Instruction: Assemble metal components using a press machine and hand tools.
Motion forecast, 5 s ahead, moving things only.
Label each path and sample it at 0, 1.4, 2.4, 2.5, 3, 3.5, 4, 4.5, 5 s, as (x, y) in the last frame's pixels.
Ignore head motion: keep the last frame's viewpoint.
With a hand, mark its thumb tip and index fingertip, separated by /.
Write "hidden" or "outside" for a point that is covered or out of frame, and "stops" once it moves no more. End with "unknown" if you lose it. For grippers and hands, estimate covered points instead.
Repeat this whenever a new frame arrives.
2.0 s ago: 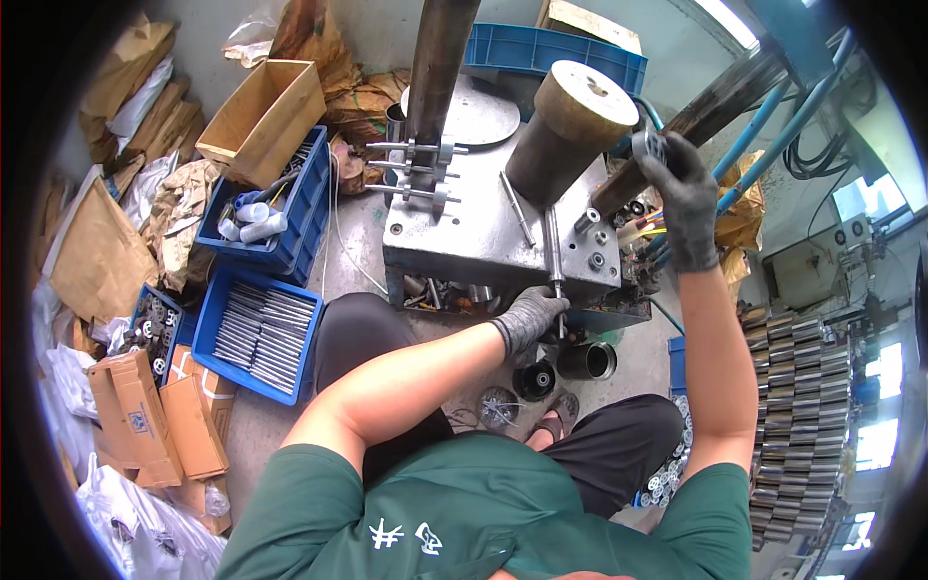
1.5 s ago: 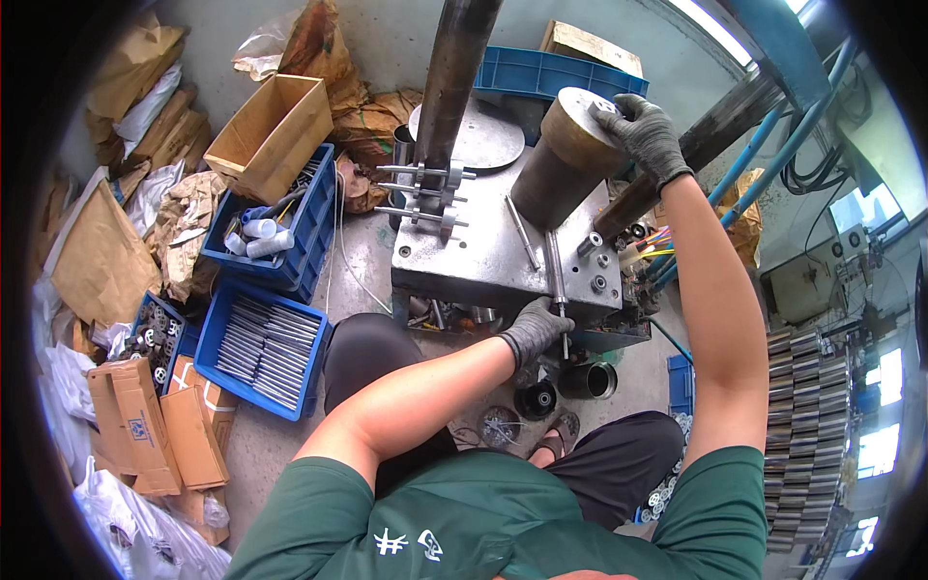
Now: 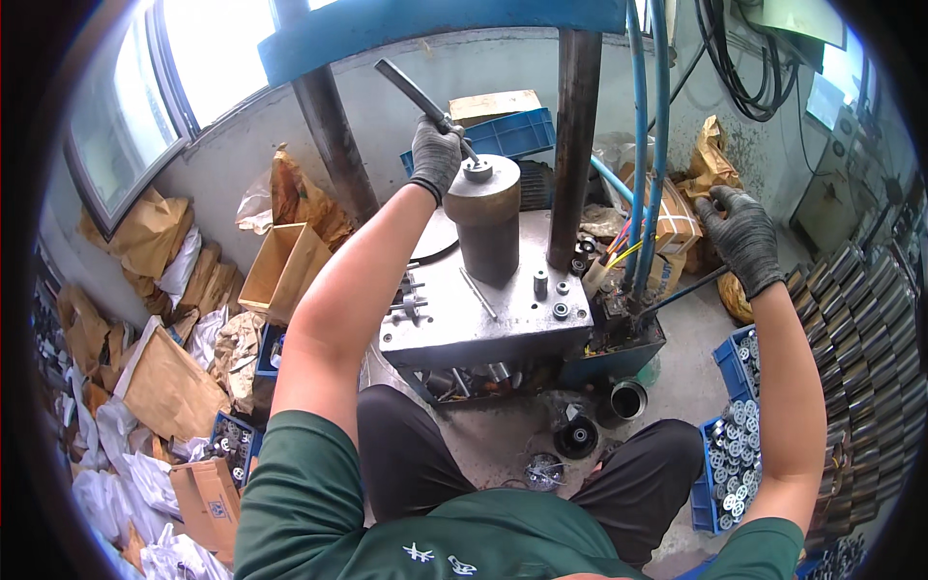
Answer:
blue press lever with ball knob: (686, 291) (670, 369) (670, 370) (671, 370) (690, 294) (669, 368) stops
steel sleeve tube: (409, 90) (476, 76) (479, 93) (481, 96) (476, 106) (477, 111) stops
steel shaft with bearing: (463, 145) (477, 128) (479, 135) (481, 137) (477, 140) (478, 141) (479, 140) (480, 158) (482, 158)
left hand: (458, 128)/(449, 118) (487, 135)/(482, 134) (488, 134)/(485, 132) (489, 136)/(485, 133) (488, 134)/(484, 133) (493, 138)/(485, 136) (491, 139)/(485, 136) (484, 126)/(481, 132) (486, 129)/(483, 141)
right hand: (704, 199)/(715, 192) (687, 438)/(698, 443) (692, 431)/(704, 439) (694, 436)/(703, 439) (742, 205)/(739, 186) (705, 429)/(701, 421) (703, 434)/(699, 424) (697, 443)/(701, 440) (701, 435)/(696, 422)

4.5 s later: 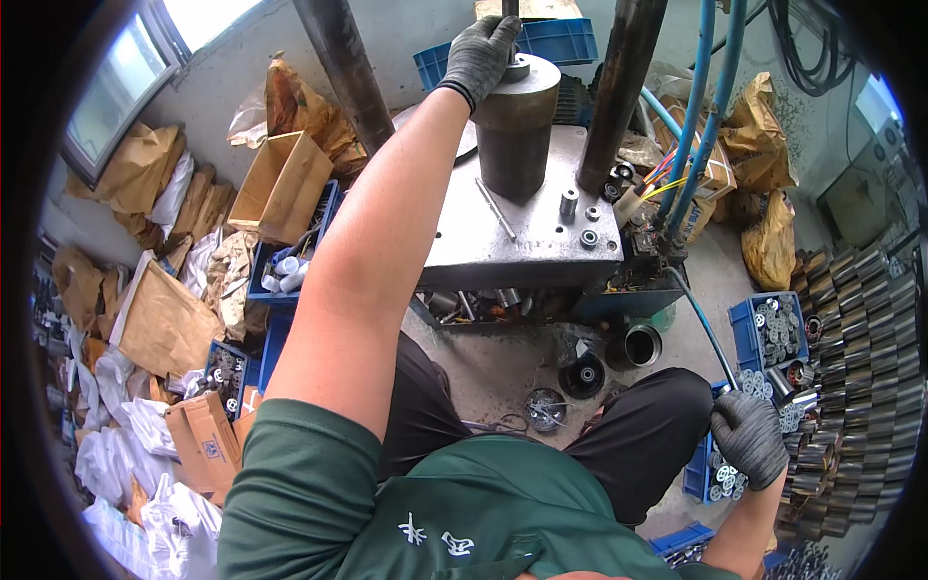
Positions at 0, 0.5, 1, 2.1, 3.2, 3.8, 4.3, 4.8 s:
blue press lever with ball knob: (706, 329) (710, 325) (711, 311) (740, 246) (733, 303) (699, 304) stops
steel sleeve tube: (510, 10) (512, 11) (509, 11) (538, 138) (515, 226) stops
steel shaft with bearing: (512, 54) (514, 54) (511, 54) (541, 283) (410, 201) (392, 200) stops
round metal rotor core: (516, 68) (516, 68) (516, 68) (555, 251) (403, 203) (409, 197) stops
steel shaft: (494, 209) (494, 209) (494, 209) (494, 209) (494, 209) (494, 209) (480, 208) (475, 221)
left hand: (518, 21)/(512, 30) (520, 25)/(514, 39) (518, 25)/(512, 36) (548, 201)/(560, 202) (398, 185)/(402, 188) (449, 219)/(450, 213) (502, 248)/(496, 234) (474, 225)/(482, 227)
right hand: (718, 417)/(722, 414) (724, 410)/(721, 394) (745, 376)/(743, 361) (762, 147)/(787, 164) (790, 275)/(801, 229) (697, 339)/(706, 311) (600, 250)/(605, 239) (599, 219)/(604, 206)

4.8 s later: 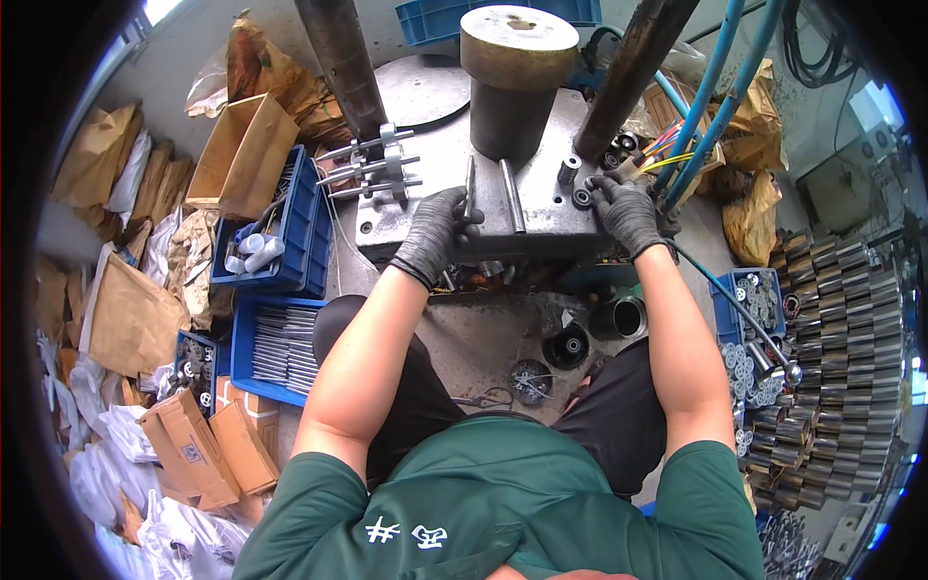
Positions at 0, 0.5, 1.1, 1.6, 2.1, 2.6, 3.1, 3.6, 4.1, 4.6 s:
steel shaft: (470, 190) (551, 224) (582, 262) (584, 270) (578, 284) (578, 293) (582, 299) (591, 300) (594, 301) (604, 266)
small ball bearing: (592, 183) (611, 197) (611, 241) (611, 255) (615, 278) (611, 285) (618, 294) (621, 295) (615, 295) (617, 252)
left hand: (463, 193)/(470, 194) (543, 256)/(548, 241) (554, 286)/(563, 272) (548, 290)/(563, 275) (540, 298)/(554, 285) (539, 301)/(557, 290) (544, 304)/(562, 292) (559, 310)/(574, 298) (555, 313)/(573, 298) (578, 297)/(585, 277)
right hand: (596, 189)/(601, 175) (618, 200)/(612, 192) (608, 254)/(609, 232) (601, 269)/(605, 235) (602, 284)/(600, 259) (600, 293)/(598, 274) (606, 305)/(609, 284) (624, 307)/(619, 284) (619, 311)/(617, 281) (627, 250)/(605, 236)

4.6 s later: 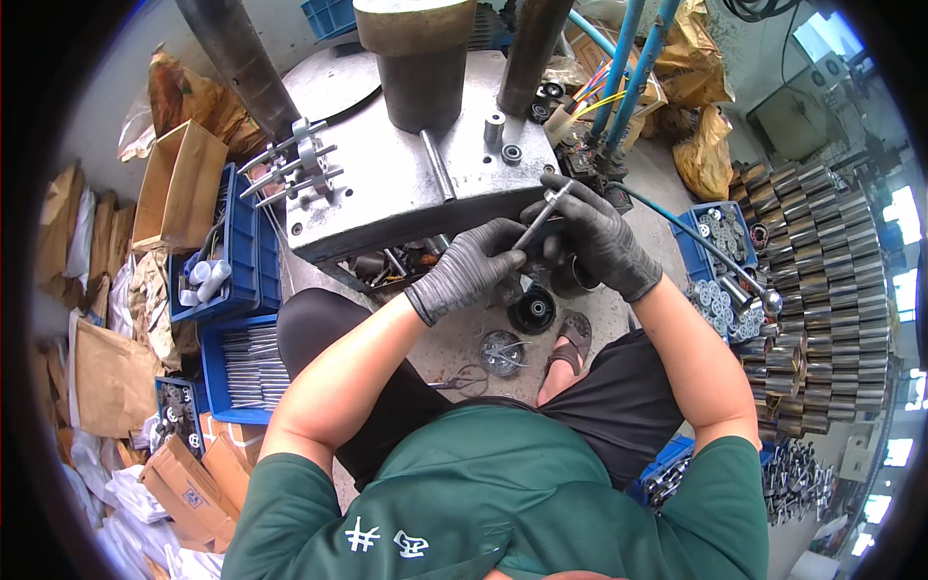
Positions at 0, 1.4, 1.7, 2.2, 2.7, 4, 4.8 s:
steel shaft: (541, 217) hidden hidden hidden (410, 264) hidden (503, 230)
small ball bearing: (552, 200) hidden hidden hidden hidden hidden (504, 228)
round metal rotor core: hidden hidden hidden hidden hidden (692, 306) (479, 121)
left hand: (524, 256)/(528, 235) (454, 309)/(459, 290) (428, 301)/(431, 283) (418, 302)/(419, 288) (408, 302)/(410, 286) (481, 309)/(481, 291) (511, 267)/(518, 257)
right hand: (565, 196)/(540, 187) (685, 411)/(688, 402) (689, 403)/(690, 398) (690, 373)/(691, 375) (681, 378)/(689, 378) (674, 326)/(680, 304) (492, 129)/(489, 94)

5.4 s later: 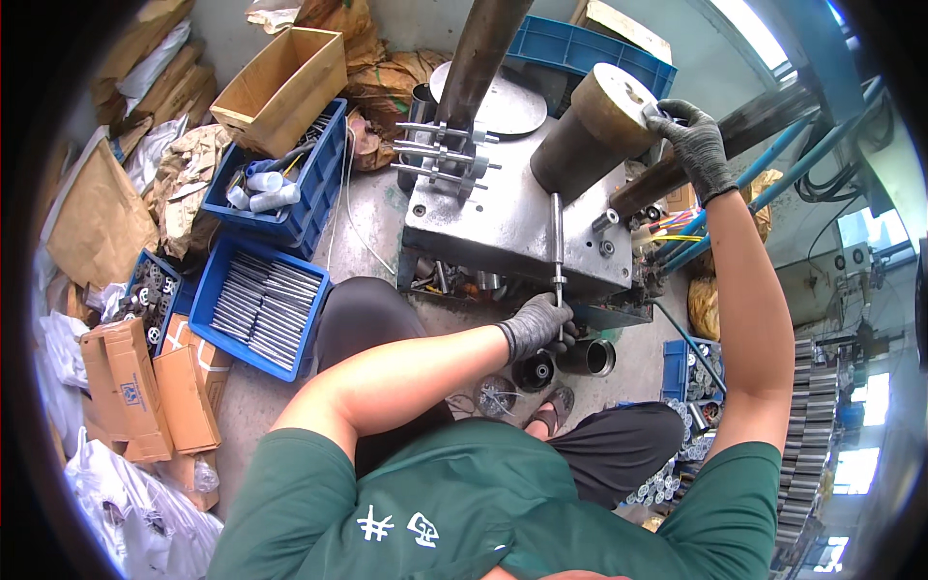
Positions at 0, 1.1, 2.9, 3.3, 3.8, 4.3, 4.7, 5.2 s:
blue press lever with ball knob: (686, 338) (689, 348) (675, 356) (667, 361) (668, 361) (669, 359) (710, 328) (686, 346)
steel sleeve tube: (557, 228) (562, 220) (649, 2) (651, 5) (653, 13) (649, 22) (642, 25) (642, 27)
steel shaft: (560, 294) (550, 298) (639, 49) (642, 49) (646, 51) (643, 56) stops
small ball bearing: (560, 280) (553, 274) (650, 34) (653, 36) (655, 40) (650, 47) stops
round metal rotor core: (654, 116) (632, 94) stops
left hand: (573, 310)/(572, 312) (553, 303)/(556, 271) (642, 58)/(637, 41) (643, 58)/(638, 56) (648, 61)/(638, 58) stops
right hand: (650, 117)/(654, 108) (723, 380)/(725, 371) (685, 424)/(688, 416) (672, 431)/(677, 437) (674, 429)/(679, 437) (678, 428)/(684, 437) (787, 321)/(799, 302) (717, 402)/(720, 385)

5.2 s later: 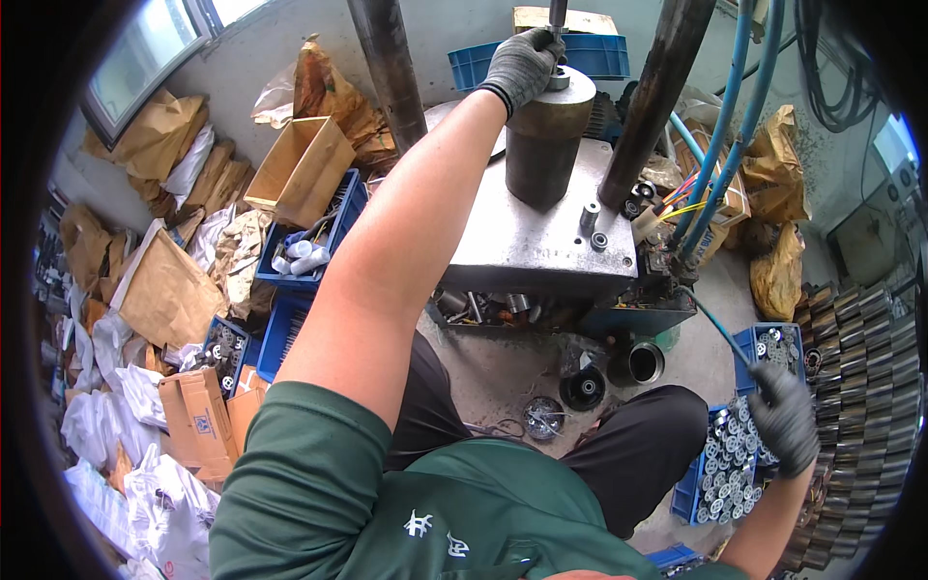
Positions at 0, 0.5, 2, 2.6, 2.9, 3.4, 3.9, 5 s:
blue press lever with ball knob: (722, 331) (716, 340) (717, 350) (717, 335) (752, 286) (752, 267) (756, 278) (745, 346)
steel sleeve tube: (558, 13) (562, 13) (560, 21) (555, 19) (559, 21) (579, 15) (557, 212) (543, 240)
steel shaft: (557, 43) (561, 45) (557, 65) (553, 64) (556, 65) (558, 180) (551, 306) (425, 237)
small ball bearing: (557, 32) (560, 33) hidden hidden hidden hidden (553, 276) hidden
round metal rotor core: (557, 78) (557, 78) (557, 78) (557, 78) (557, 78) (562, 78) (555, 309) (445, 240)
left hand: (562, 45)/(562, 47) (561, 49)/(565, 49) (562, 39)/(558, 47) (559, 39)/(555, 42) (565, 39)/(562, 42) (574, 59)/(570, 45) (558, 244)/(567, 269) (407, 223)/(413, 223)
right hand: (758, 390)/(758, 367) (737, 411)/(738, 395) (730, 423)/(728, 411) (746, 399)/(745, 383) (810, 211)/(814, 207) (792, 167)/(810, 167) (792, 207)/(799, 211) (652, 345)/(654, 327)

